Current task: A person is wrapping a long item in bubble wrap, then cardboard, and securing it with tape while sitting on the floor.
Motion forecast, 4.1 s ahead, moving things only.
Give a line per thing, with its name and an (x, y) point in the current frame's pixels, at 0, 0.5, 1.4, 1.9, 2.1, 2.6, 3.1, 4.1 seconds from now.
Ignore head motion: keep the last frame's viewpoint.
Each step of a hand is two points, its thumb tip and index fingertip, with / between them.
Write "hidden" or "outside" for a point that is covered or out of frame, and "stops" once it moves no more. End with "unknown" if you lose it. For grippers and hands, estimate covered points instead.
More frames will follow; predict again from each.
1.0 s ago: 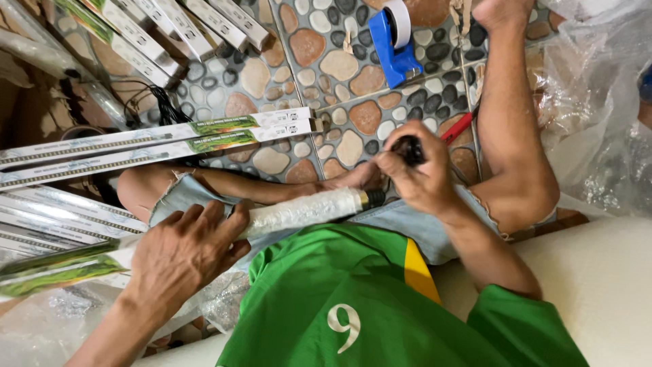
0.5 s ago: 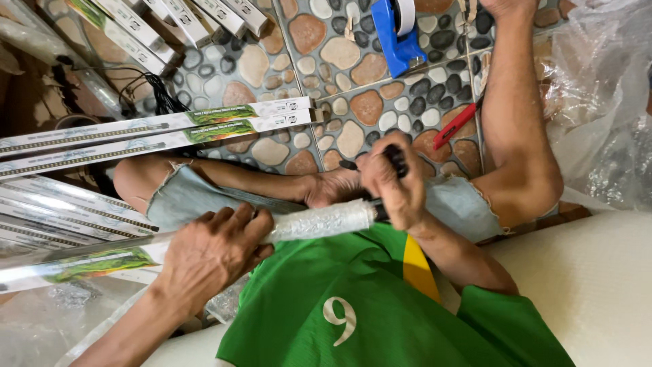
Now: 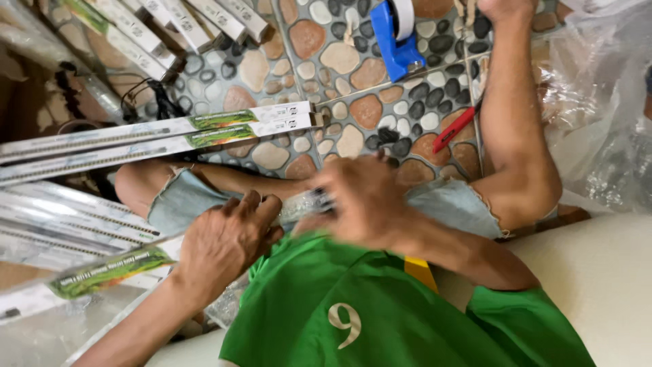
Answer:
long white and green lamp box: (117, 269) (128, 237) (126, 244) (130, 238) (123, 243) (125, 236) (123, 240) (160, 260)
bubble-wrapped tube lamp with black cord: (304, 206) (310, 197) (312, 213) (313, 233) (310, 226) (305, 248) (302, 265) hidden
left hand: (279, 237)/(268, 221) (244, 229)/(243, 210) (258, 224)/(261, 225) (279, 224)/(276, 230) (270, 224)/(269, 231) (267, 219)/(266, 241) (261, 238)/(256, 252) (286, 272)/(287, 259)
right hand: (311, 223)/(319, 185) (331, 184)/(325, 176) (319, 240)/(304, 201) (321, 240)/(314, 220) (325, 243)/(307, 216) (317, 246)/(313, 230) (361, 286)/(300, 251) (298, 265)/(274, 250)

